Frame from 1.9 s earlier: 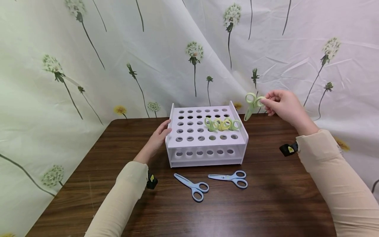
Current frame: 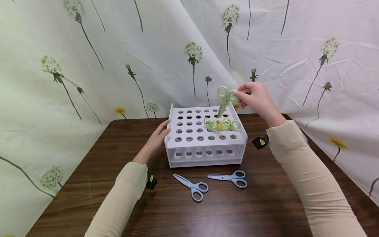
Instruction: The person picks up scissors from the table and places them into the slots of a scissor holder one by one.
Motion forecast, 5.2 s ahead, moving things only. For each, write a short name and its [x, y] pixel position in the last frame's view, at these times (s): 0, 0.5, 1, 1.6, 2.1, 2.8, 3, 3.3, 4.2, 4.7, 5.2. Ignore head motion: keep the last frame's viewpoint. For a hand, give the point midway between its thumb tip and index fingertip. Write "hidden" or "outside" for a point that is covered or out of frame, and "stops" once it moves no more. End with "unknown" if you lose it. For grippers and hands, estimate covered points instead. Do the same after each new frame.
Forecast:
light green scissors: [225, 100] [219, 101] [215, 102] [212, 104] [209, 107] [207, 110] [206, 112] [204, 114] [202, 118] [201, 122] [200, 123]
right hand: [227, 94] [221, 95] [216, 96] [213, 98] [210, 100] [208, 104] [206, 106] [205, 108] [201, 113] [200, 117] [199, 120]

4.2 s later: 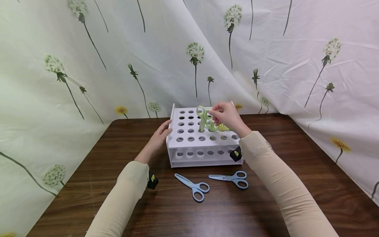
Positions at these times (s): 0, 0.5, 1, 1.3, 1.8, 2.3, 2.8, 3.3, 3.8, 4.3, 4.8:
light green scissors: [204, 118] [202, 122] [202, 123] [202, 124] stops
right hand: [203, 113] [202, 117] [201, 120] [200, 121] [200, 122] [200, 124] [199, 125] [200, 123] [201, 122] [204, 122] [209, 121]

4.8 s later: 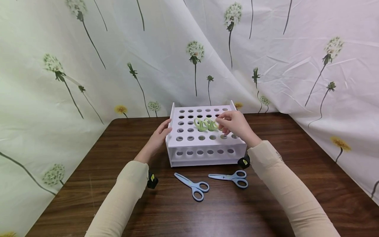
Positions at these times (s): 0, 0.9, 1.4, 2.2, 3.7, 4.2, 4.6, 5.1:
right hand: [209, 121] [219, 122] [224, 125] [230, 133] [234, 157] [235, 164] [235, 167] [235, 169]

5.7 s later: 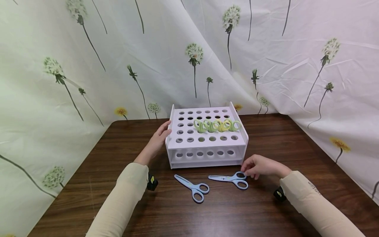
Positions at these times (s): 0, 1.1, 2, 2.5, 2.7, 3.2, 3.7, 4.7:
light blue scissors: [232, 179] [232, 179] [232, 176] [232, 172] [232, 169] [232, 163] [231, 155] [228, 139]
right hand: [236, 173] [239, 179] [238, 176] [236, 169] [236, 167] [237, 159] [237, 149] [233, 132]

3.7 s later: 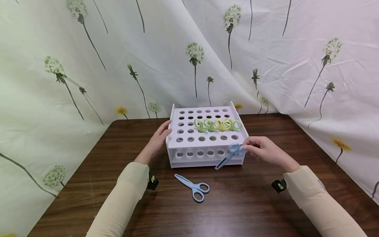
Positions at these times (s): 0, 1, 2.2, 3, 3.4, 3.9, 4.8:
light blue scissors: [232, 155] [229, 139] [226, 125] [221, 119] [217, 117] [215, 114] [209, 110]
right hand: [237, 149] [233, 132] [229, 118] [224, 111] [221, 108] [218, 106] [210, 102]

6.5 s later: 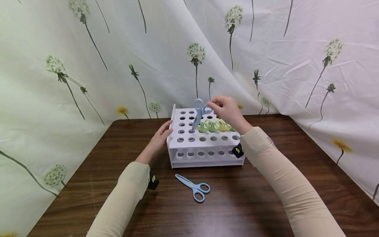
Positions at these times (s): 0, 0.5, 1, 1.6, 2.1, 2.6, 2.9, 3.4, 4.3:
light blue scissors: [199, 114] [197, 115] [196, 117] [194, 119] [194, 121] [193, 123] stops
right hand: [200, 106] [197, 107] [196, 109] [192, 113] [191, 116] [189, 118] [189, 119] [188, 121] [188, 123]

